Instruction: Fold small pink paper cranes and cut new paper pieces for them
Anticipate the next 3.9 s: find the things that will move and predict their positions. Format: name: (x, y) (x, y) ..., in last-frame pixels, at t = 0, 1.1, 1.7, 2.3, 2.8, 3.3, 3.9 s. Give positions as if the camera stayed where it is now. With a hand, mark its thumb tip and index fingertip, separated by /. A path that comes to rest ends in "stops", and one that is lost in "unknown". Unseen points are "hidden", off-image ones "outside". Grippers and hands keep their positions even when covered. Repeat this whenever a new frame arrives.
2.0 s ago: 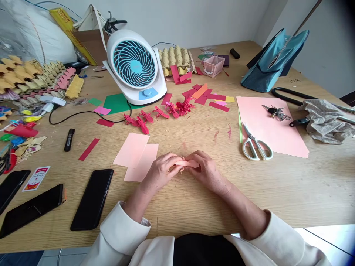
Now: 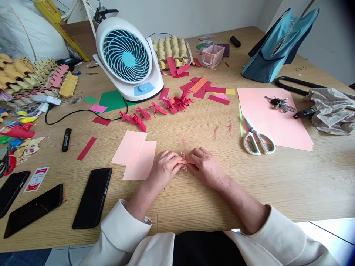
small pink paper crane: (185, 161) (185, 161) (185, 162) (184, 161) (184, 161) (184, 160) (175, 128)
left hand: (183, 163)/(184, 162) (183, 163)/(186, 162) (180, 162)/(182, 159) (181, 162)/(184, 157) (169, 157)/(177, 146) (162, 153)/(170, 145) (158, 151)/(165, 146)
right hand: (186, 163)/(186, 163) (186, 162)/(188, 163) (188, 165)/(188, 163) (187, 164)/(188, 162) (189, 164)/(189, 159) (187, 163)/(189, 161) (179, 131)/(181, 131)

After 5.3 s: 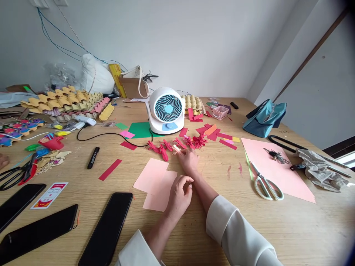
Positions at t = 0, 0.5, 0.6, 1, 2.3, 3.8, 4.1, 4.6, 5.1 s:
small pink paper crane: (177, 149) (177, 149) (177, 149) (178, 150) (197, 181) (194, 184) (192, 187) (196, 183) (192, 184)
left hand: (188, 186)/(193, 183) (186, 185)/(192, 182) (186, 185)/(192, 182) (180, 177)/(184, 174) (194, 182)/(195, 180) (193, 186)/(197, 184) (192, 190)/(195, 188) (194, 190)/(200, 183) (187, 179)/(190, 174)
right hand: (178, 151)/(181, 154) (178, 154)/(182, 154) (178, 153)/(182, 154) (180, 153)/(183, 154) (202, 185)/(201, 183) (200, 185)/(197, 184) (196, 189)/(195, 189) (205, 186)/(201, 182) (197, 187)/(195, 183)

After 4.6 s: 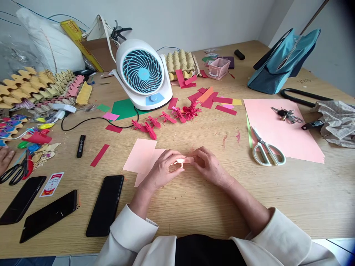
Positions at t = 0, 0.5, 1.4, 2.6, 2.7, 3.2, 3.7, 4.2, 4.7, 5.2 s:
small pink paper crane: (182, 160) (180, 160) (207, 123) (208, 110) stops
left hand: (181, 167)/(187, 159) (172, 158)/(175, 152) (169, 155)/(171, 153) (171, 157)/(173, 156) (171, 157)/(174, 157) (173, 158)/(177, 159) (180, 171)/(180, 162) stops
right hand: (193, 161)/(189, 158) (186, 162)/(184, 159) (210, 128)/(211, 129) (213, 128)/(211, 127) (213, 131)/(210, 131) (212, 146)/(209, 147) (215, 155)/(212, 157) (215, 155)/(211, 157) (216, 151)/(212, 155) (214, 153)/(211, 155)

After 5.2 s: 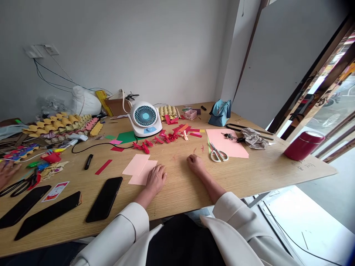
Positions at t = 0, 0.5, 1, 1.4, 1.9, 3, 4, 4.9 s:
white-handled scissors: (216, 153) (215, 153) (226, 155) (257, 161) (258, 161) hidden (221, 147) (218, 148)
left hand: (165, 174)/(167, 168) (165, 174)/(167, 167) (164, 174)/(167, 168) (164, 174)/(166, 168) (165, 174)/(167, 168) (146, 169)/(145, 162) (146, 171)/(146, 166) (146, 172)/(140, 166)
right hand: (188, 159)/(187, 162) (215, 152)/(220, 151) (226, 156)/(229, 154) (258, 163)/(262, 161) (226, 156)/(223, 155) unknown

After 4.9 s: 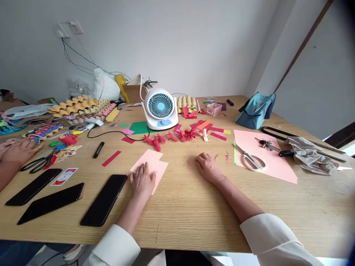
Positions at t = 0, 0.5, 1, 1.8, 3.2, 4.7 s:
small pink paper sheet: (146, 161) (156, 164) (156, 164) (156, 165) (191, 160) (187, 166)
small pink paper sheet: (156, 174) (158, 176) (160, 173) (156, 178) (158, 160) (158, 160)
left hand: (153, 172)/(147, 163) (155, 173)/(147, 163) (155, 173)/(153, 164) (154, 170)/(145, 162) (182, 164)/(180, 164) (177, 159)/(178, 160)
right hand: (197, 162)/(195, 162) (197, 162)/(195, 161) (197, 162)/(195, 161) (192, 168)/(189, 166) (191, 163)/(198, 168) (196, 161)/(193, 163)

